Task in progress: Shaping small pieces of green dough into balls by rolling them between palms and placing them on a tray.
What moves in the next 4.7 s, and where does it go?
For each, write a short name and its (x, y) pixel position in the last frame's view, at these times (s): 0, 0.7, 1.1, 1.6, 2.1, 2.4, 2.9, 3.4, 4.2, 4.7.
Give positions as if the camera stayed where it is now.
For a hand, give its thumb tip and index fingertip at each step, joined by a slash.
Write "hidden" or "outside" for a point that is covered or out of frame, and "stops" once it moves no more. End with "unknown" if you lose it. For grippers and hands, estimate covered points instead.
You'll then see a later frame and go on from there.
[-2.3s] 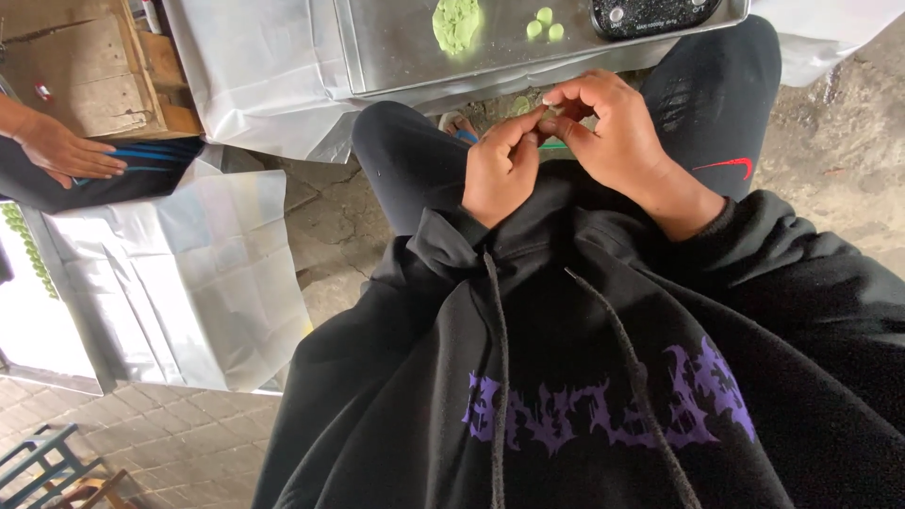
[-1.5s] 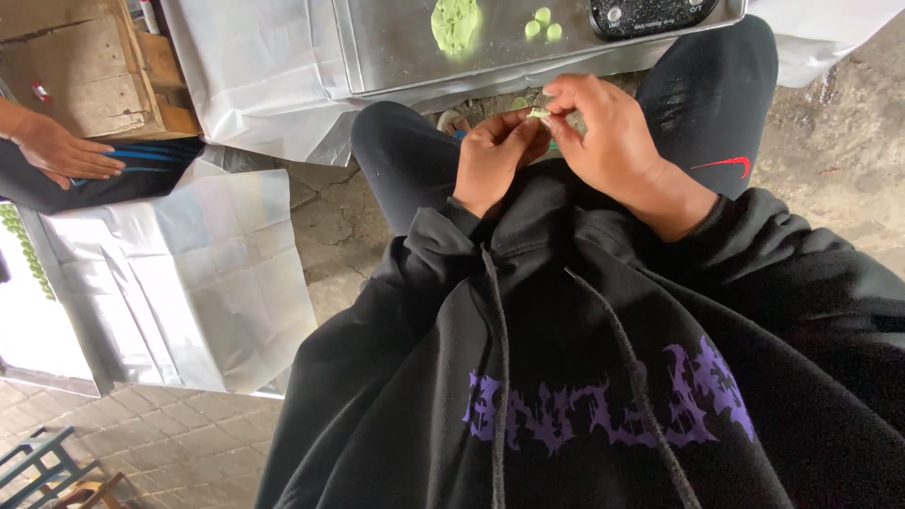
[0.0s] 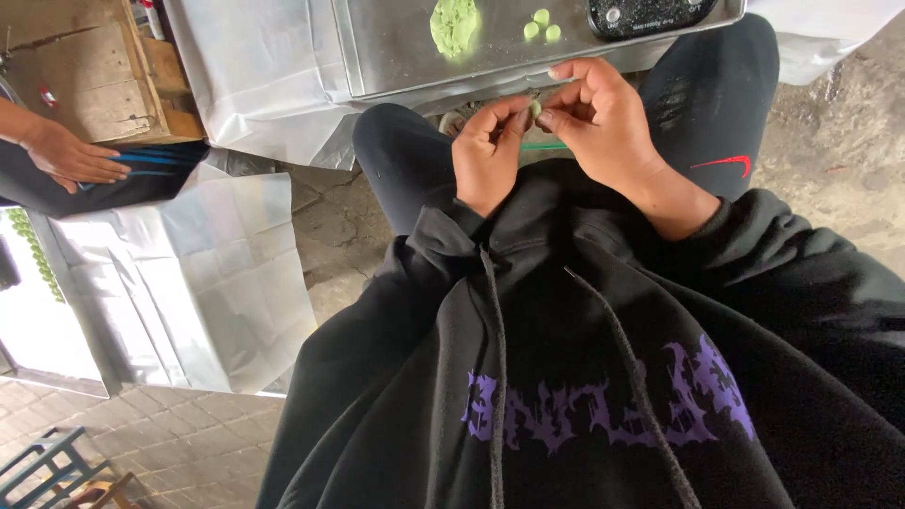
small green dough ball: (534, 107) (532, 106) (532, 136) (533, 126) (530, 111) (538, 114) (541, 124) (546, 143) (539, 119) (535, 115)
left hand: (523, 117)/(525, 102) (517, 117)/(522, 97) (521, 125)/(534, 125) (512, 117)/(519, 115) (519, 119)/(529, 97) (527, 124)/(533, 114) (534, 129)/(537, 119) (536, 145)/(524, 117) (530, 125)/(537, 114) (524, 118)/(529, 112)
right hand: (542, 115)/(553, 78) (537, 118)/(551, 72) (541, 140)/(545, 117) (533, 131)/(544, 97) (543, 132)/(548, 54) (555, 116)/(541, 74) (548, 127)/(550, 90) (551, 150)/(543, 106) (541, 136)/(543, 91) (543, 133)/(549, 68)

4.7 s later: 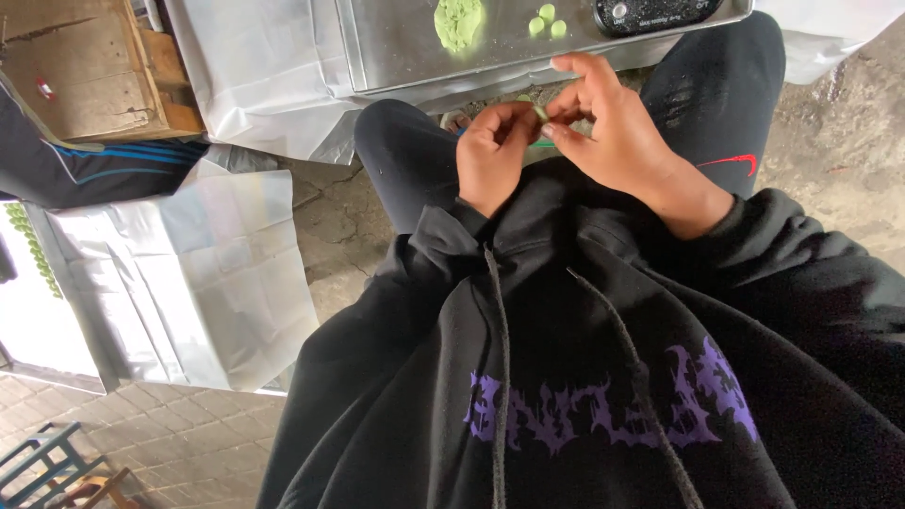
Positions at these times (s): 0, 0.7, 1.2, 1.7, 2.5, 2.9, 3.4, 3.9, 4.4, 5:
small green dough ball: (540, 113) (547, 122) (540, 123) (540, 126) (542, 116) (541, 114) (544, 110) (531, 111) (522, 120) (499, 175)
left hand: (529, 116)/(533, 110) (548, 129)/(549, 119) (530, 116)/(535, 118) (523, 118)/(547, 118) (535, 129)/(543, 113) (530, 118)/(535, 117) (534, 126)/(537, 111) (517, 112)/(528, 117) (509, 125)/(515, 116) (448, 96)/(548, 64)
right hand: (548, 131)/(555, 66) (550, 130)/(549, 79) (541, 128)/(537, 87) (541, 123)/(543, 114) (554, 123)/(544, 110) (555, 127)/(554, 99) (544, 119)/(556, 91) (534, 115)/(536, 99) (526, 132)/(529, 114) (509, 179)/(512, 183)

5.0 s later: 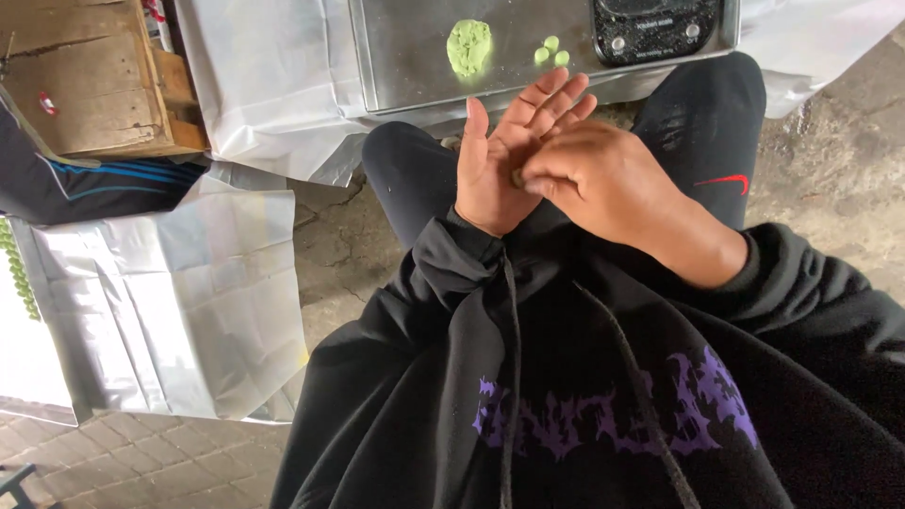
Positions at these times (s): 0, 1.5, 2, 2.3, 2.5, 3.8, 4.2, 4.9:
left hand: (471, 103)/(564, 76) (456, 102)/(559, 69) (458, 104)/(539, 63) (431, 135)/(506, 76) (442, 128)/(493, 65) (414, 192)/(448, 109) (477, 157)/(550, 96) (460, 104)/(558, 62)
right hand: (526, 183)/(530, 186) (607, 34)/(613, 3) (473, 204)/(454, 108) (446, 262)/(421, 158) (459, 223)/(427, 111) (417, 274)/(366, 182) (461, 228)/(457, 123) (487, 151)/(495, 39)

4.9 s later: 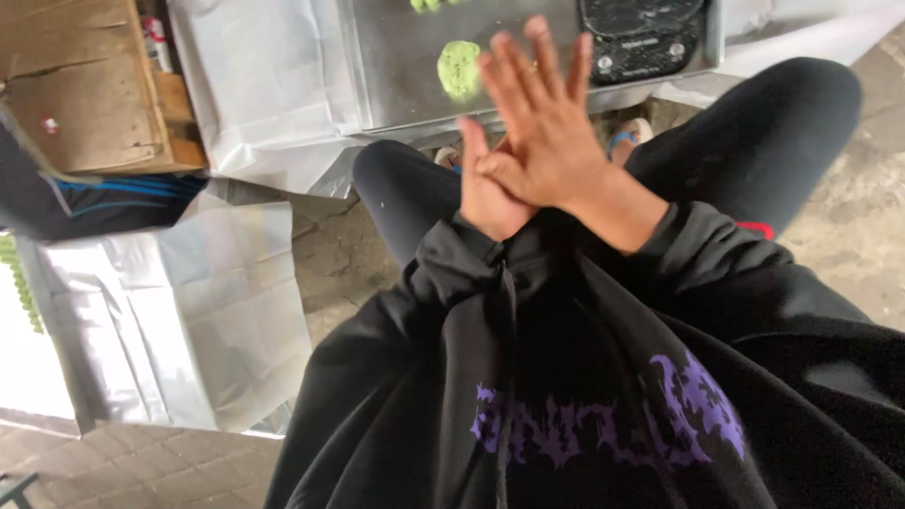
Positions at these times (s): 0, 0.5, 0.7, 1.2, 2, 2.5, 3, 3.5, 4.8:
small green dough ball: hidden hidden hidden hidden hidden hidden hidden (506, 183) (505, 160)
left hand: (453, 128)/(548, 86) (483, 176)/(524, 123) (501, 118)/(582, 108) (501, 133)/(573, 116) (491, 143)/(560, 123) (451, 209)/(447, 126) (438, 136)/(513, 114) (452, 121)/(548, 99) (445, 128)/(525, 114)
right hand: (481, 173)/(486, 66) (454, 226)/(444, 127) (519, 147)/(529, 55) (474, 209)/(455, 145) (478, 198)/(476, 103) (454, 195)/(444, 110) (454, 196)/(447, 84) (555, 100)/(574, 77) (527, 112)/(514, 67)

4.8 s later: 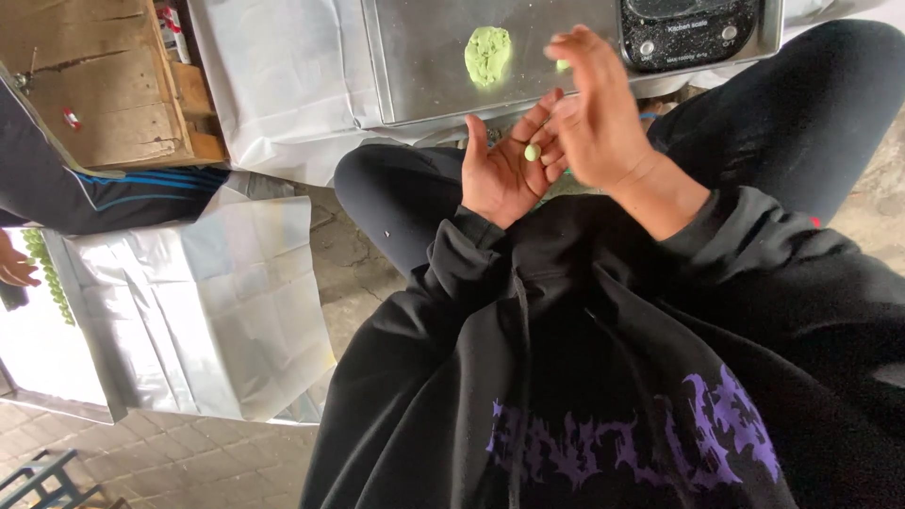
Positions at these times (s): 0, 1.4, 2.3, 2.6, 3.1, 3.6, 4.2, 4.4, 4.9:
small green dough ball: (532, 153) hidden (534, 208) (536, 206) (538, 203) (540, 199) stops
left hand: (469, 118)/(555, 103) (489, 167)/(572, 112) (477, 132)/(592, 113) (492, 170)/(580, 110) (456, 146)/(553, 104) (485, 130)/(593, 116) (500, 139)/(596, 117) (464, 135)/(526, 90) (478, 116)/(593, 97)
right hand: (562, 106)/(548, 55) (460, 251)/(442, 121) (683, 68)/outside (451, 263)/(441, 140) (475, 218)/(470, 99) (618, 114)/(594, 55) (453, 288)/(419, 181) (483, 233)/(480, 115) (614, 129)/outside

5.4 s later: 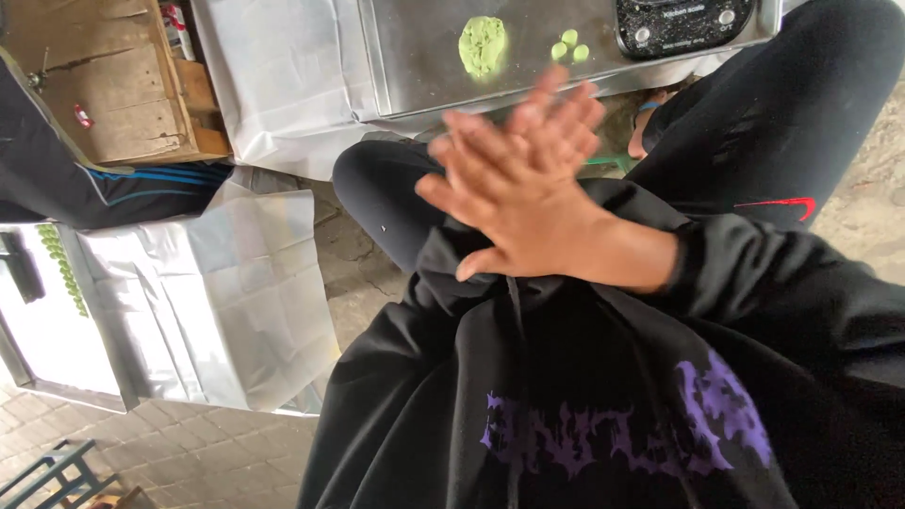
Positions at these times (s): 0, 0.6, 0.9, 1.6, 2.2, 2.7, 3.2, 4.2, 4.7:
left hand: (458, 119)/(567, 83) (466, 107)/(574, 86) (473, 108)/(572, 84) (466, 127)/(513, 75) (486, 205)/(505, 119) (457, 142)/(553, 101) (470, 112)/(578, 89) (475, 111)/(549, 94) (488, 106)/(550, 107)

